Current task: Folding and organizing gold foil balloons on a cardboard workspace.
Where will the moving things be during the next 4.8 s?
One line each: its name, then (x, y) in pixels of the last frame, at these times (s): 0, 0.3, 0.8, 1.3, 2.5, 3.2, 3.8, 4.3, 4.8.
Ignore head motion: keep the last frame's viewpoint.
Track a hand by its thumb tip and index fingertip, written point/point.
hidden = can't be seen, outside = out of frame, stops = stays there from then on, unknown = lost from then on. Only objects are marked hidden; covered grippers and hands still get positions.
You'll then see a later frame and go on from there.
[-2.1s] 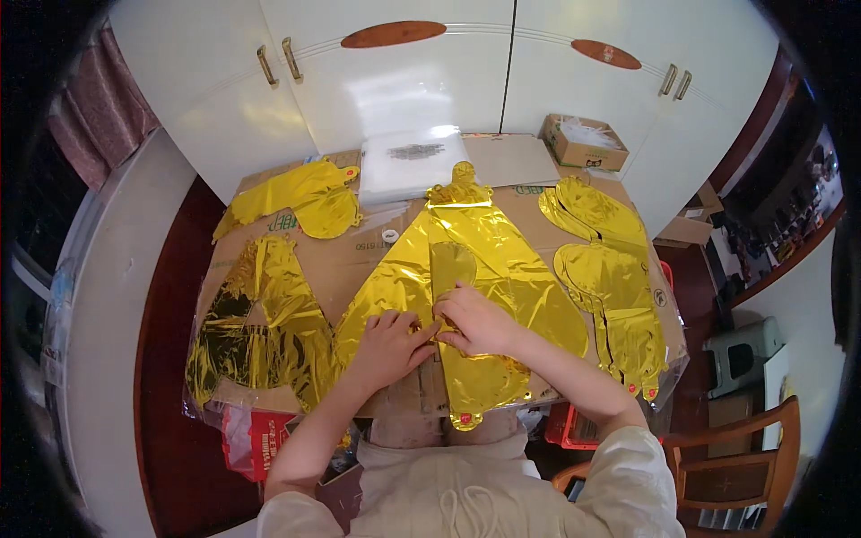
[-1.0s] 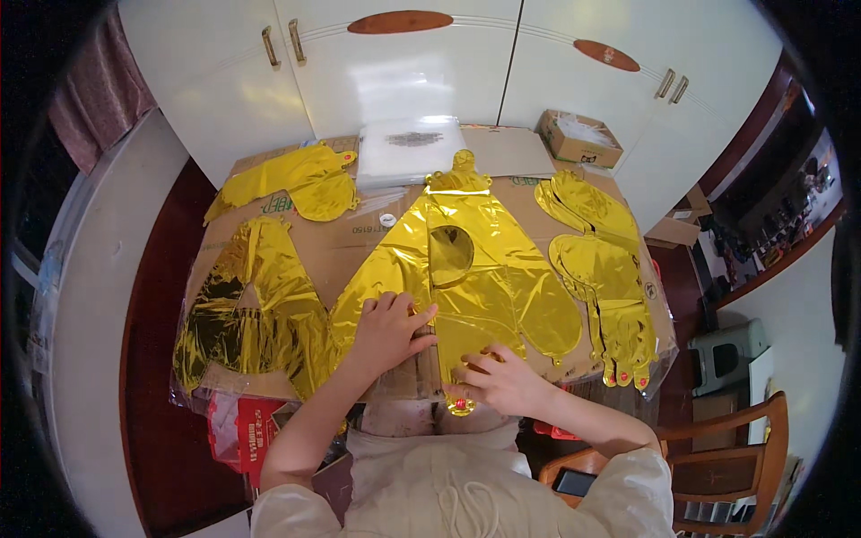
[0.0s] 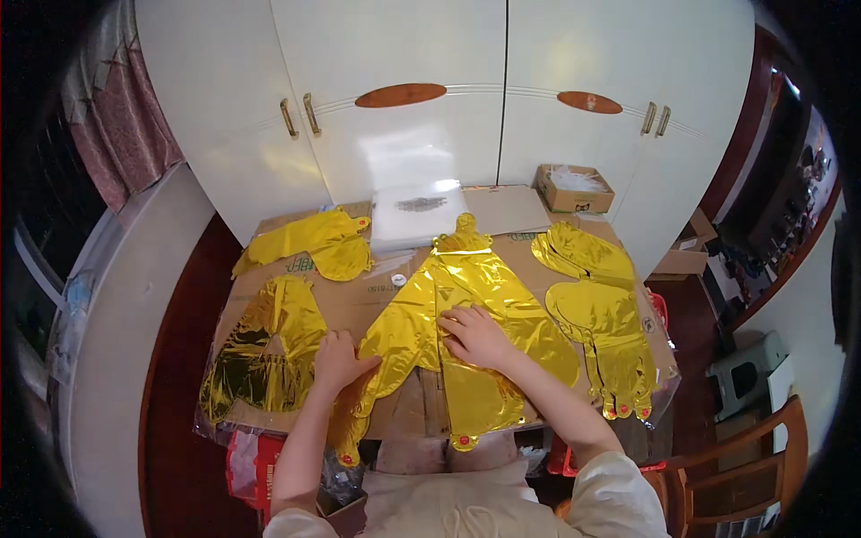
gold foil letter A balloon: (464, 316) (463, 316) (457, 322) (459, 324) (482, 326) stops
left hand: (376, 360)/(347, 343) (380, 364)/(352, 348) (383, 370)/(353, 353) (385, 380)/(356, 356) (444, 368)/(425, 324) (422, 321)/(421, 297) (430, 307)/(426, 279) (434, 310)/(430, 282) unknown
right hand: (448, 342)/(443, 323) (447, 344)/(442, 324) (505, 311)/(507, 284) (533, 335)/(537, 316) (449, 325)/(446, 308) (464, 328)/(453, 319) (468, 326)/(465, 330) (469, 325)/(466, 329) (461, 333)/(459, 326)

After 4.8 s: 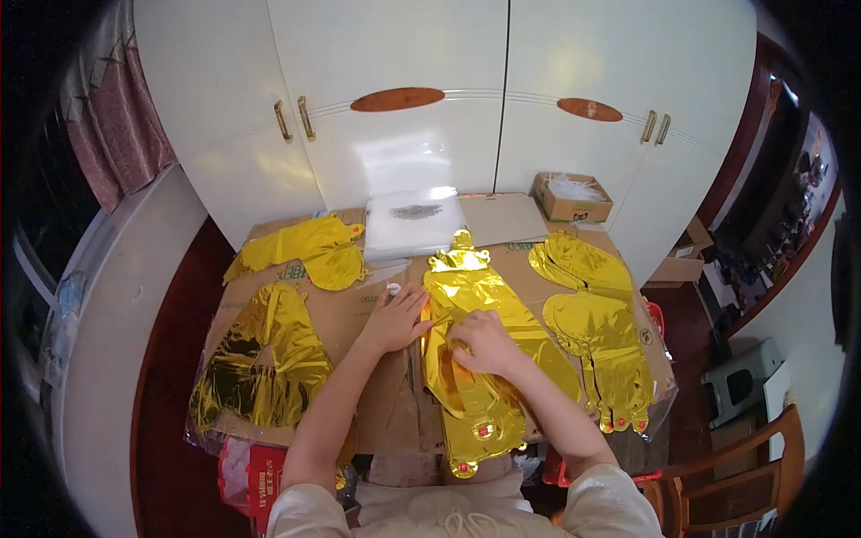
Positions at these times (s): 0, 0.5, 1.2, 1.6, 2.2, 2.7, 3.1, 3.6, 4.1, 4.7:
right hand: (456, 346)/(454, 338) (475, 344)/(468, 336) (447, 388)/(427, 375) (448, 391)/(427, 376) (450, 379)/(437, 346) (455, 369)/(440, 344) (455, 374)/(439, 345) (452, 372)/(439, 344) (445, 388)/(443, 347) (443, 389)/(436, 348)

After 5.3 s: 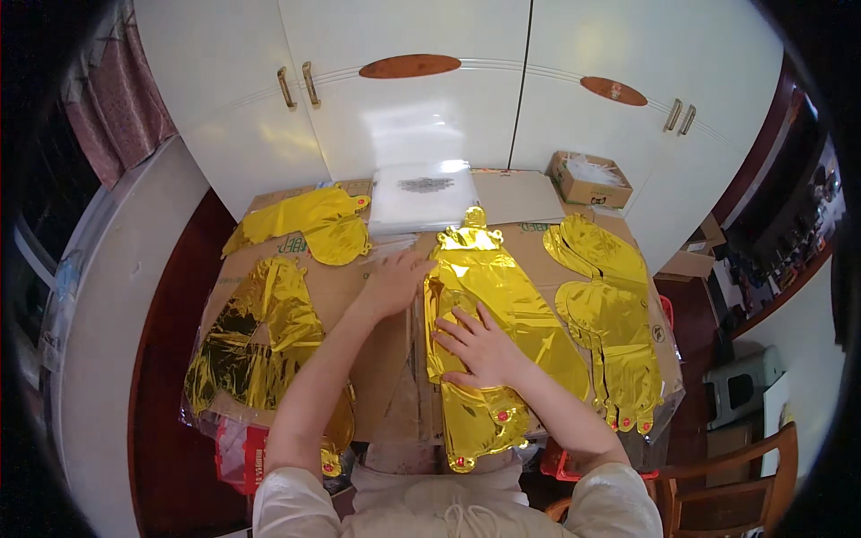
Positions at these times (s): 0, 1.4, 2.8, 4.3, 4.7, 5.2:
left hand: (419, 281)/(429, 268) (437, 352)/(439, 294) (436, 338)/(429, 278) (420, 358)/(429, 342) (423, 318)/(426, 300) (427, 296)/(425, 269)
right hand: (445, 377)/(438, 332) (454, 374)/(444, 327) (452, 384)/(435, 373) stops

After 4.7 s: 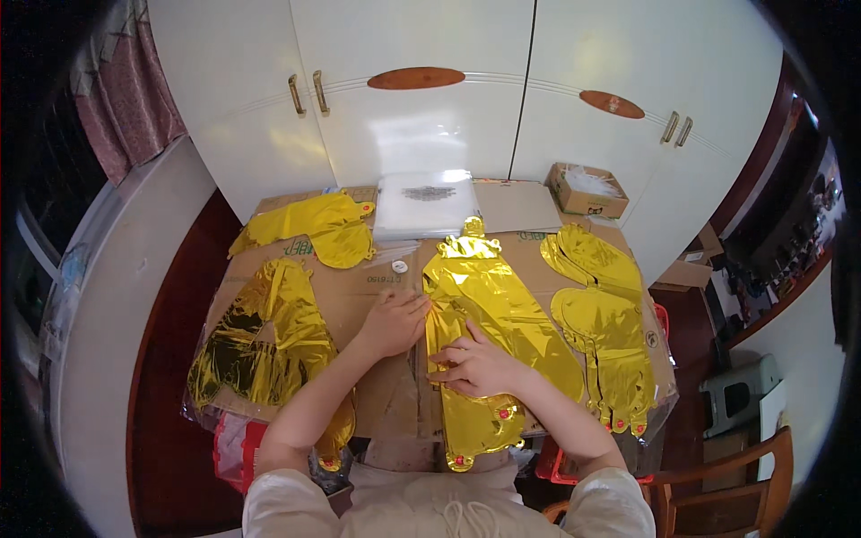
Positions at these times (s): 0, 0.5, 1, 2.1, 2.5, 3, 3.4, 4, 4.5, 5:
gold foil letter A balloon: (486, 331) (487, 331) (481, 332) (486, 342) (485, 340) (497, 344) (496, 342) (492, 345) (493, 347) (485, 348)
left hand: (423, 320)/(427, 304) (428, 300)/(427, 274) (433, 333)/(423, 292) (443, 344)/(441, 306) (444, 345)/(443, 307) (471, 353)/(475, 311) (504, 374)/(522, 344) (491, 383)/(515, 359) (484, 405)/(513, 374) (433, 370)/(446, 347)
right hand: (454, 386)/(434, 381) (453, 384)/(434, 379) (506, 300)/(506, 282) (504, 306)/(507, 288) (497, 302)/(503, 284) (565, 373)/(588, 356) (563, 386)/(586, 374) (563, 385)/(583, 372) (564, 382)/(583, 363) (517, 403)/(524, 374)

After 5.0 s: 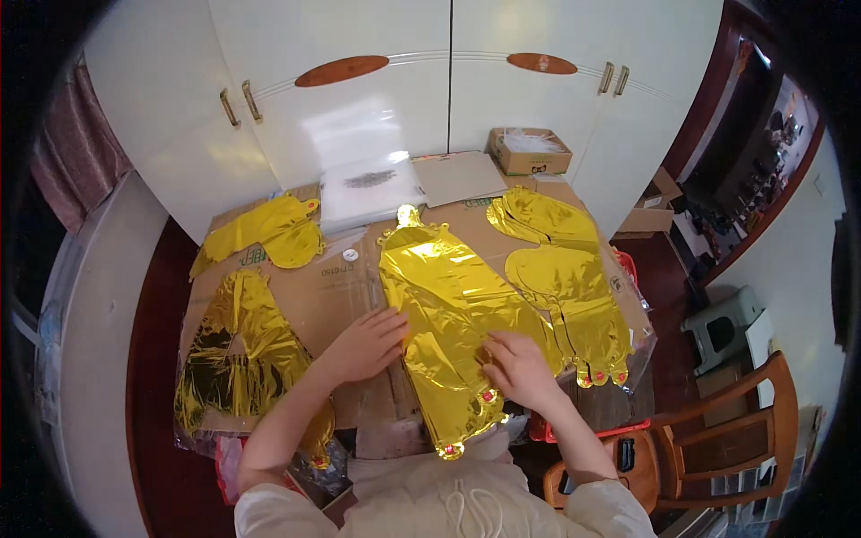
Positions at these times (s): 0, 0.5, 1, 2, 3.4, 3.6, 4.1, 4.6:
left hand: (400, 351)/(409, 325) (403, 393)/(406, 360) (415, 374)/(414, 341) (420, 336)/(406, 286) unknown
right hand: (489, 369)/(490, 339) (463, 397)/(460, 365) (462, 396)/(458, 370) (467, 408)/(453, 384) (434, 375)/(409, 377) (440, 380)/(411, 377) (528, 346)/(549, 319) (532, 335)/(544, 319)

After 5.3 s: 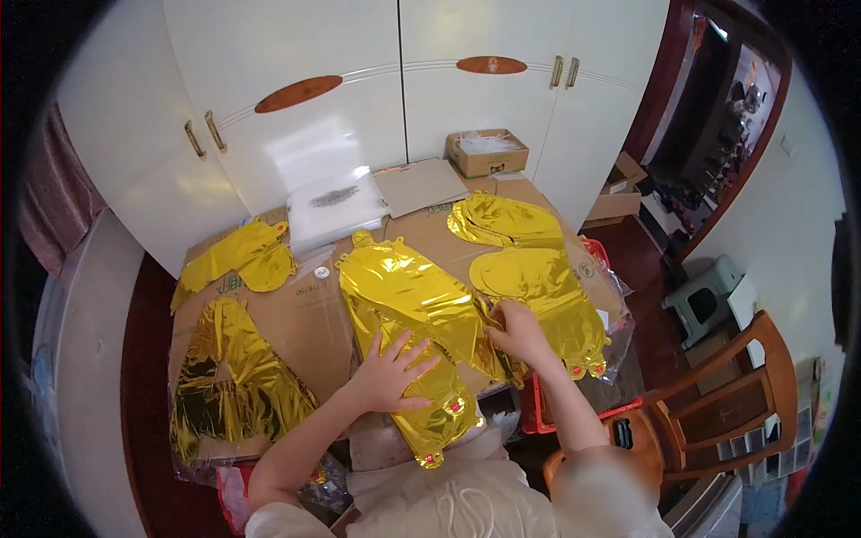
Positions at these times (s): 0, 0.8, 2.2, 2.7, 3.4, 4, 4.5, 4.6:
gold foil letter A balloon: (413, 330) (402, 342) stops
left hand: (428, 404)/(436, 357) (411, 329)/(403, 339) (405, 277)/(405, 278) (393, 277)/(392, 281) (405, 265)/(400, 255) (419, 287)/(418, 261) (421, 307)/(413, 271) (421, 307)/(413, 271)
right hand: (488, 331)/(498, 304) (421, 388)/(413, 365) (459, 374)/(451, 348) (456, 383)/(452, 376) (469, 382)/(462, 373) (454, 388)/(437, 376) (456, 391)/(434, 371) (457, 387)/(439, 363)

